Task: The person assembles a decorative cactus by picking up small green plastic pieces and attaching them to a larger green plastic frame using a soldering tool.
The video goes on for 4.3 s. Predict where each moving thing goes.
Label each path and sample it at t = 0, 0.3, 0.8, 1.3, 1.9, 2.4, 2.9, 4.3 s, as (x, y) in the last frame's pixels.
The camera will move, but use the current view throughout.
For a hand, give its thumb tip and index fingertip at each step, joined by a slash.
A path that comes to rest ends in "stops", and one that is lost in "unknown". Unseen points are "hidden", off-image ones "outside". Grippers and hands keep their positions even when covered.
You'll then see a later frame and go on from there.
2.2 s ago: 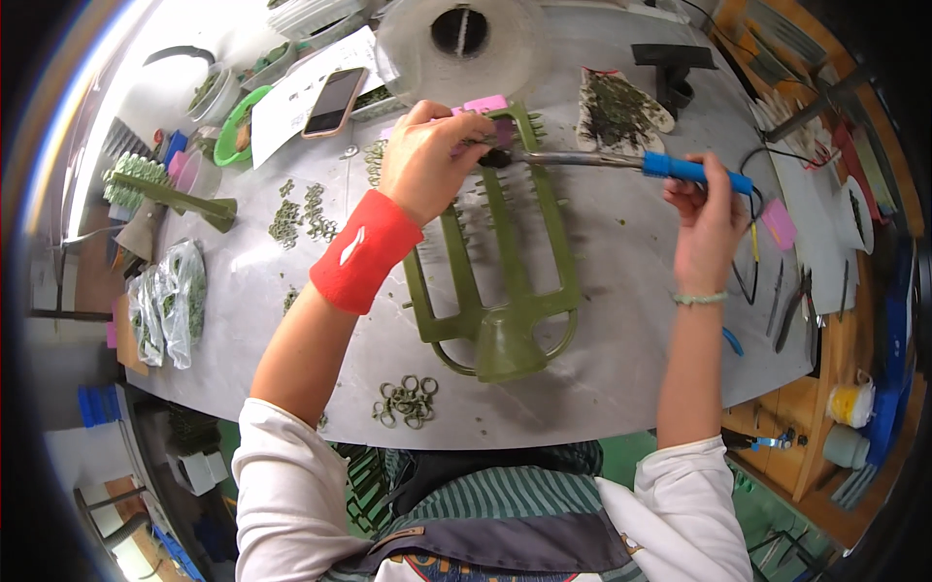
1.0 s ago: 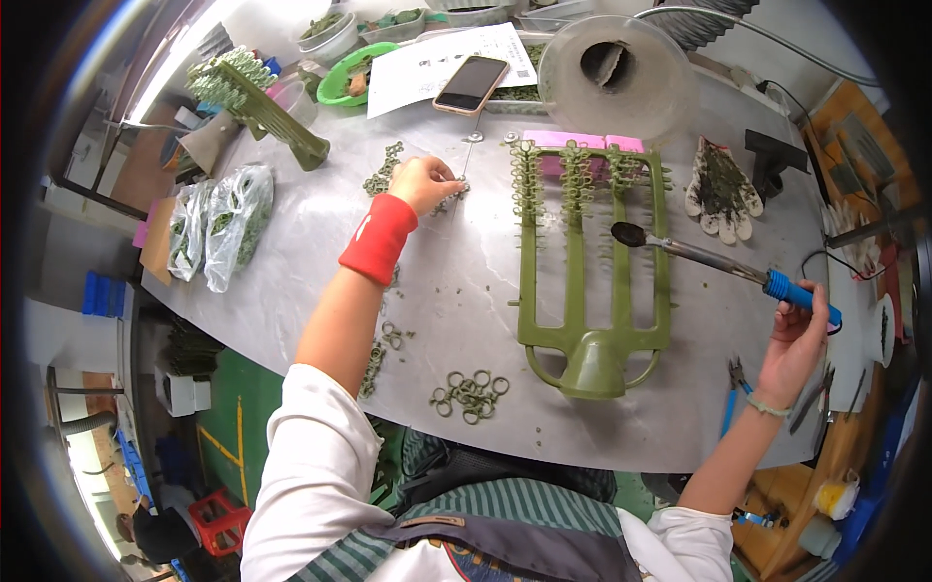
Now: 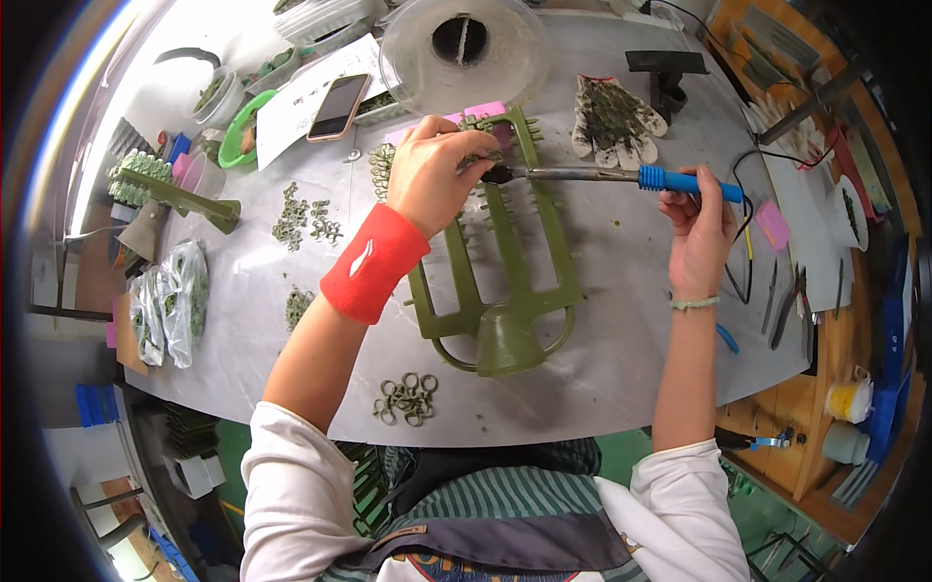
blue-handled soldering iron: (623, 176) (628, 183) (637, 200) (644, 195) (625, 183) (645, 207) (635, 211) (634, 199)
small green plastic piece: hidden hidden (323, 203) (432, 154) (494, 168) hidden hidden hidden
small green plastic piece: hidden hidden hidden hidden hidden hidden (310, 225) (490, 185)
left hand: (488, 166)/(495, 146) (478, 166)/(484, 145) (323, 208)/(318, 197) (426, 176)/(433, 154) (492, 180)/(493, 160) (426, 141)/(424, 129) (307, 229)/(308, 220) (489, 192)/(494, 173)
right hand: (706, 172)/(686, 173) (721, 176)/(701, 175) (739, 190)/(718, 190) (740, 189)/(719, 188) (711, 179)/(691, 181) (743, 194)/(722, 195) (741, 196)/(719, 197) (724, 191)/(704, 189)

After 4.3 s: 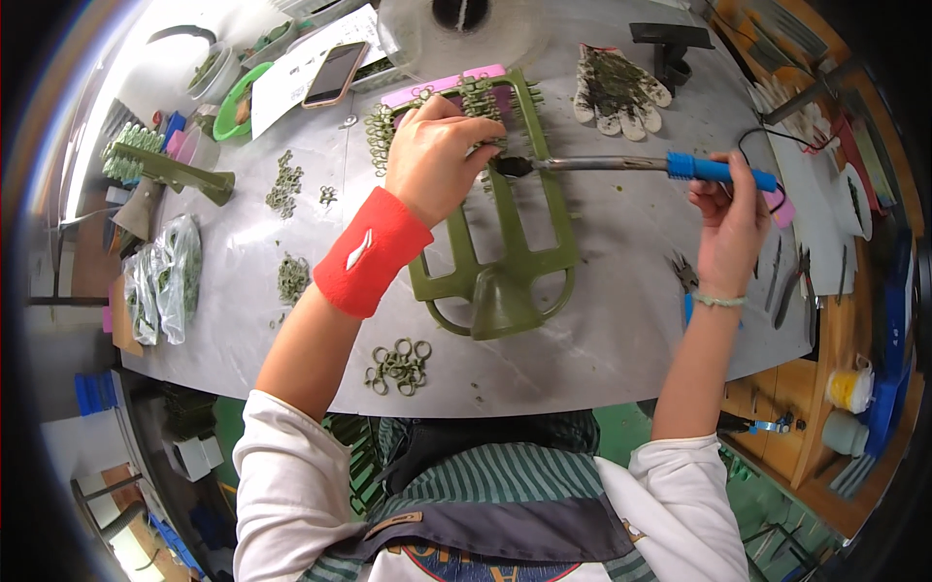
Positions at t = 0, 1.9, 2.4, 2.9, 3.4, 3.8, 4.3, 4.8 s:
blue-handled soldering iron: (645, 164) (649, 170) (668, 190) (673, 201) (688, 209) (686, 211) stops
small green plastic piece: hidden hidden hidden hidden (296, 153) (293, 179) (286, 215) (281, 216)
left hand: (495, 150)/(500, 131) (499, 161)/(509, 142) (490, 154)/(493, 130) (297, 183)/(294, 170) (298, 156)/(289, 152) (293, 186)/(271, 176) (286, 228)/(254, 212) (284, 229)/(264, 207)
right hand: (738, 161)/(717, 159) (736, 170)/(717, 170) (770, 187)/(749, 186) (779, 199)/(760, 196) (791, 212)/(779, 196) (796, 213)/(779, 206) (795, 224)/(778, 216) (792, 224)/(775, 216)

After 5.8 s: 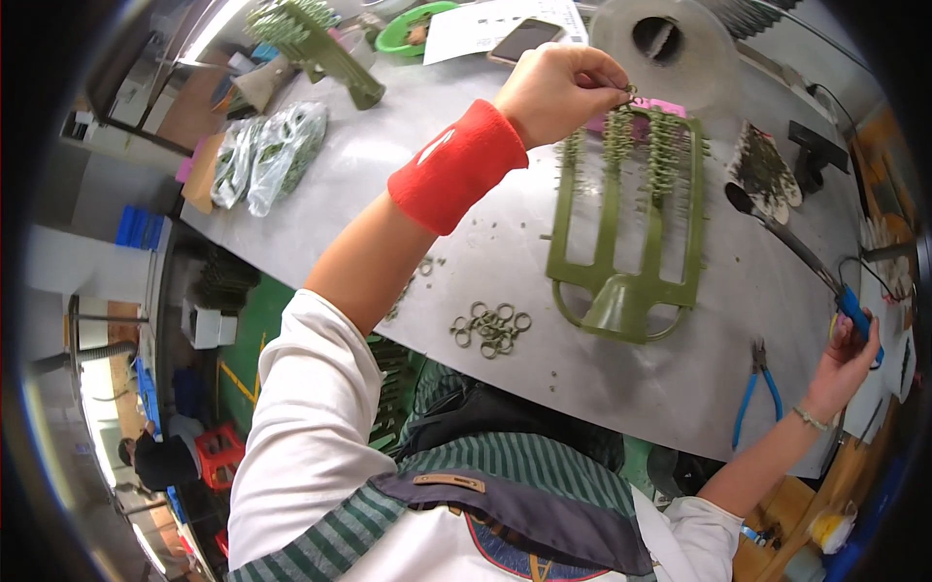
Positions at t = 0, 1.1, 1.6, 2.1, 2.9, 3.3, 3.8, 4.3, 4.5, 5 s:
blue-handled soldering iron: (811, 262) (786, 197) (790, 229) (799, 242) (796, 223) (786, 208) (786, 210) (786, 237) (790, 238) (793, 228)
small green plastic piece: (631, 93) (701, 127) hidden hidden hidden hidden hidden hidden hidden hidden
small green plastic piece: hidden hidden hidden (478, 146) (683, 122) (699, 129) (697, 134) hidden hidden hidden
small green plastic piece: hidden hidden hidden hidden hidden hidden hidden hidden (467, 141) (681, 125)
left hand: (621, 98)/(624, 88) (698, 130)/(702, 120) (528, 59)/(520, 58) (476, 151)/(464, 144) (666, 130)/(671, 116) (692, 133)/(699, 121) (690, 135)/(695, 124) (476, 121)/(469, 111) (467, 146)/(460, 135) (666, 129)/(674, 117)
right hand: (872, 325)/(864, 311) (844, 232)/(830, 226) (862, 273)/(849, 263) (870, 287)/(857, 276) (860, 263)/(847, 254) (848, 243)/(834, 237) (849, 243)/(835, 237) (858, 272)/(845, 261) (860, 275)/(847, 266) (858, 263)/(846, 257)

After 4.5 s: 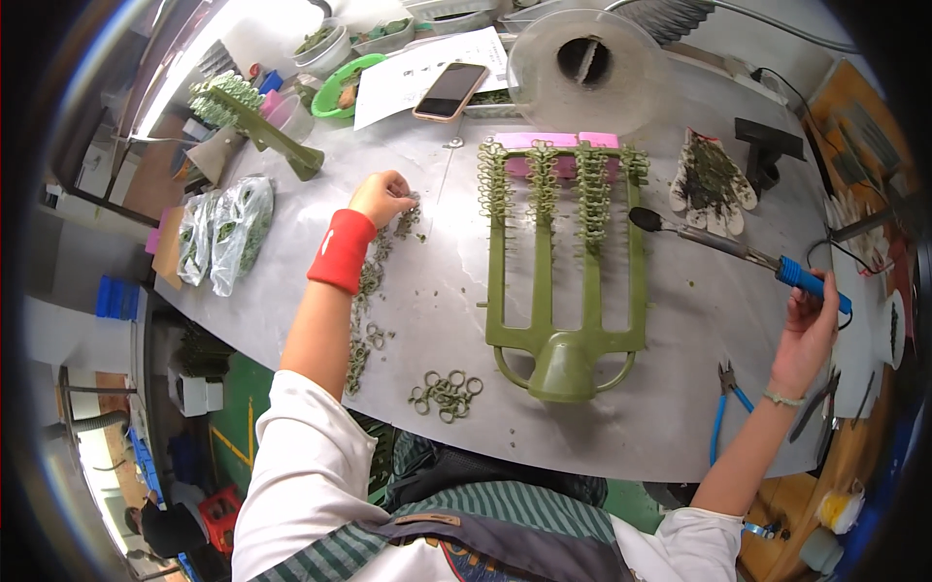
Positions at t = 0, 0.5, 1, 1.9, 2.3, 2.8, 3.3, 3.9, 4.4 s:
blue-handled soldering iron: (751, 255) (752, 245) (744, 231) (754, 251) (758, 260) (747, 244) (756, 258) (753, 269) (757, 265)
small green plastic piece: (412, 199) (617, 162) (644, 174) hidden hidden hidden hidden hidden hidden
small green plastic piece: hidden hidden hidden (409, 219) (513, 170) (644, 188) hidden hidden hidden
small green plastic piece: hidden hidden hidden hidden hidden hidden hidden (413, 213) (627, 193)
left hand: (413, 205)/(405, 194) (601, 170)/(610, 154) (637, 179)/(642, 166) (406, 227)/(395, 225) (501, 181)/(506, 164) (635, 192)/(643, 178) (636, 190)/(644, 176) (411, 219)/(408, 205) (617, 205)/(624, 188)
right hand: (831, 280)/(816, 272) (828, 269)/(814, 263) (813, 254)/(798, 249) unknown

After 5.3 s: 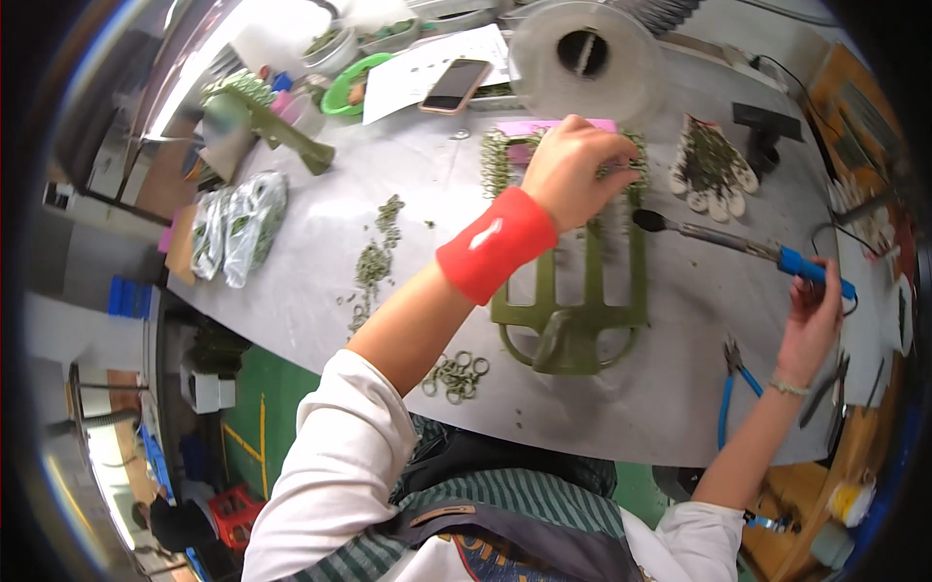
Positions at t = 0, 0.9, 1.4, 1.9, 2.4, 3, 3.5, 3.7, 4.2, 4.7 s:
blue-handled soldering iron: (754, 249) (754, 257) (746, 242) (741, 241) (743, 261) (759, 265) (745, 250) (743, 244) (755, 271) (754, 275)
small green plastic piece: hidden (470, 178) (633, 189) (624, 192) hidden hidden hidden hidden hidden hidden
small green plastic piece: hidden hidden hidden hidden hidden (483, 179) (634, 204) (636, 205) hidden hidden
left hand: (631, 176)/(632, 159) (460, 188)/(463, 175) (626, 197)/(632, 182) (621, 198)/(627, 185) (386, 204)/(373, 197) (477, 185)/(479, 169) (628, 209)/(634, 196) (631, 210)/(636, 197) (531, 145)/(528, 135) (382, 221)/(380, 212)
right hand: (833, 268)/(819, 259) (833, 276)/(819, 268) (819, 260)/(804, 254) (816, 256)/(802, 251) (826, 276)/(813, 266) (837, 284)/(825, 275) (819, 265)/(804, 261) (813, 258)/(799, 256) (838, 288)/(823, 278) (838, 293)/(824, 283)

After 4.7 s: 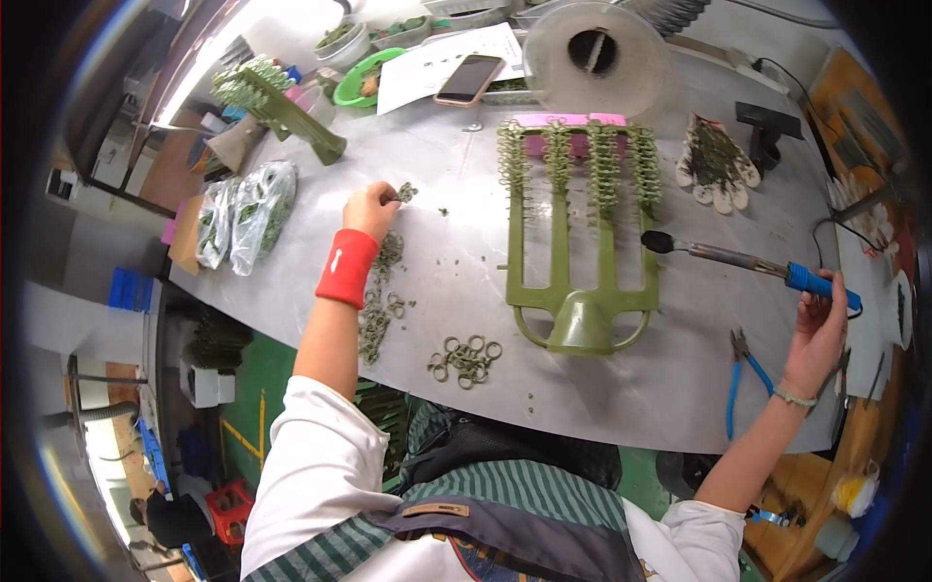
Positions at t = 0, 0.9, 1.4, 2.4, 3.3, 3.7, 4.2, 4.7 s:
blue-handled soldering iron: (760, 265) (750, 244) (765, 272) (771, 276) (762, 271) (754, 284) (763, 286) (757, 272)
small green plastic piece: (399, 198) (649, 206) hidden hidden hidden hidden hidden hidden
small green plastic piece: hidden hidden hidden (412, 197) (412, 197) (412, 197) (446, 171) (666, 236)
left hand: (394, 206)/(393, 198) (645, 211)/(651, 198) (587, 153)/(580, 141) (542, 186)/(547, 171) (642, 224)/(650, 208) (394, 182)/(402, 172) (436, 173)/(436, 167) (646, 232)/(652, 218)
right hand: (840, 282)/(826, 272) (819, 258)/(807, 257) (841, 286)/(828, 278) (844, 291)/(833, 284) (836, 281)/(823, 277) (836, 293)/(824, 286) (840, 297)/(826, 293) (829, 285)/(815, 285)

